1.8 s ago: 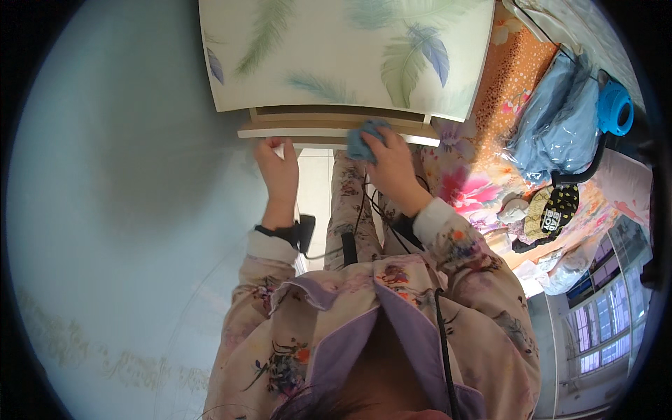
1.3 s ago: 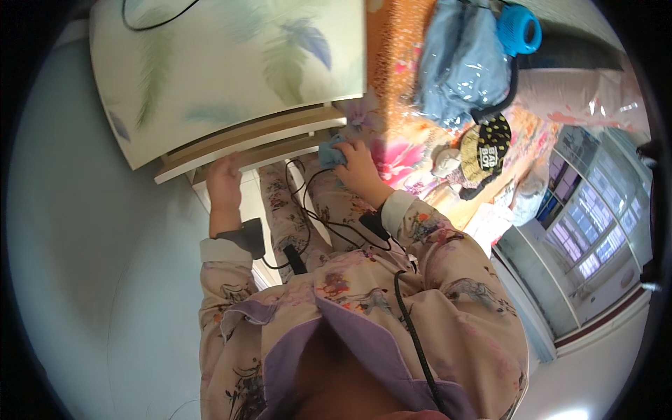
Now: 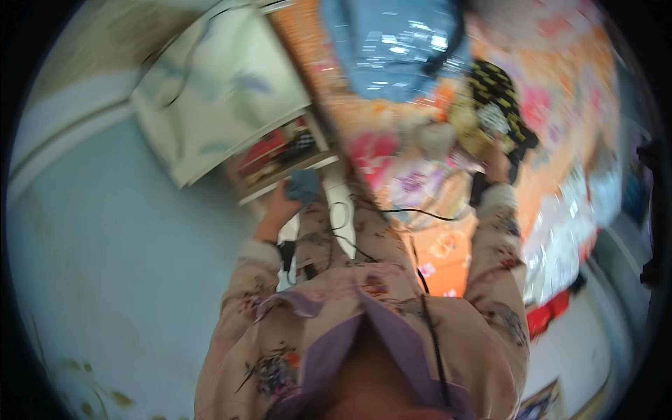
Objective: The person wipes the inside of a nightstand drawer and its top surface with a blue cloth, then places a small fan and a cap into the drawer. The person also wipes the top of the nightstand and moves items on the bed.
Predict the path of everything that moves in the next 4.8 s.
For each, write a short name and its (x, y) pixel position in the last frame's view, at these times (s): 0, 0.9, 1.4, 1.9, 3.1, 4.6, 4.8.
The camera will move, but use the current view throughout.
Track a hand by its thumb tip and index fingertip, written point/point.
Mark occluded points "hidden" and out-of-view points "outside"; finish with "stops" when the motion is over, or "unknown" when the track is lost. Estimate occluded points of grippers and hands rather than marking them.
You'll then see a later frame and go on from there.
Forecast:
blue cleaning cloth: (302, 186) (269, 151) (295, 184) (313, 221) (308, 227) stops
cream wooden drawer: (231, 156) (231, 156) (254, 172) (277, 191) stops
cream drawer with red box and clutter: (281, 163) (280, 179) stops
black and yellow cap: (487, 110) (523, 137) (373, 155) (243, 172) (241, 163) stops
black fabric pouch: (522, 150) (522, 150) (522, 150) (522, 150) (514, 156) (275, 139) (275, 139)
small white bundle: (435, 138) (435, 138) (435, 138) (435, 138) (435, 138) (433, 129) (357, 149)
left hand: (300, 202)/(288, 179) (262, 150)/(264, 144) (286, 179)/(288, 176) (297, 204)/(305, 202) (303, 235)/(304, 230) (305, 236)/(307, 222) (302, 238)/(303, 224)
right hand: (491, 135)/(488, 145) (541, 191)/(534, 176) (423, 187)/(427, 161) (262, 163)/(264, 163) (508, 164)/(516, 169) (425, 139)/(430, 129) (360, 173)/(355, 167)

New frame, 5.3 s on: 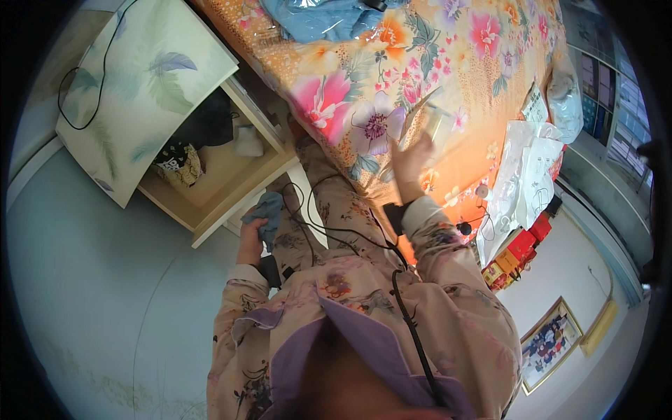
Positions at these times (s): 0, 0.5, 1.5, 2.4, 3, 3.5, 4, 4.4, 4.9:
blue cleaning cloth: (265, 213) (269, 217) (260, 208) (250, 207) (243, 205) (319, 216) (335, 230) (323, 226) (266, 252)
clear plastic box: (436, 126) (414, 111) (212, 172) stops
long thin translucent comb: (412, 118) (412, 118) (405, 126) (205, 195) hidden hidden hidden (195, 189) (195, 189)
small round black object: (464, 228) (464, 228) (464, 228) (464, 228) (464, 228) (455, 221) (439, 215) (339, 170) (249, 136)
left hand: (264, 219)/(262, 204) (265, 224)/(263, 213) (256, 216)/(254, 207) (269, 212)/(259, 200) (239, 207)/(241, 200) (319, 219)/(315, 210) (336, 235)/(333, 226) (322, 235)/(312, 219) (266, 259)/(261, 245)
right hand: (387, 142)/(422, 130) (397, 138)/(430, 121) (379, 143)/(393, 142) (223, 203)/(212, 193) (396, 192)/(391, 190) (453, 223)/(459, 228) (450, 221)/(457, 221) (355, 202)/(362, 177) (256, 181)/(252, 159)

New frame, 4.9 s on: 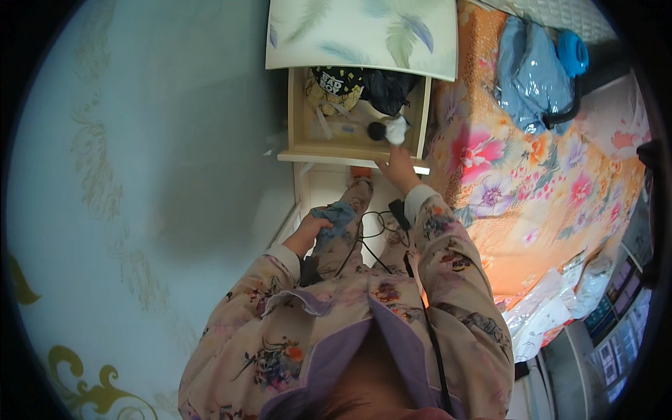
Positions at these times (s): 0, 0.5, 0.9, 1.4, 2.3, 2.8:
blue cleaning cloth: (334, 219) (339, 216) (356, 217) (368, 220) (366, 232) (351, 219)
cream wooden drawer: (355, 138) (355, 138) (351, 79) (344, 72) stops
cream drawer with red box and clutter: (342, 113) (342, 113) (342, 113) (342, 113) (369, 78) (366, 86)
left hand: (331, 224)/(333, 211) (335, 222)/(335, 208) (354, 221)/(350, 209) (365, 226)/(362, 214) (364, 237)/(362, 225) (352, 227)/(351, 215)
right hand: (378, 161)/(389, 144) (379, 171)/(377, 161) (394, 109)/(391, 92) (391, 133)/(388, 134) (397, 81)/(398, 77) (372, 189)/(372, 185)

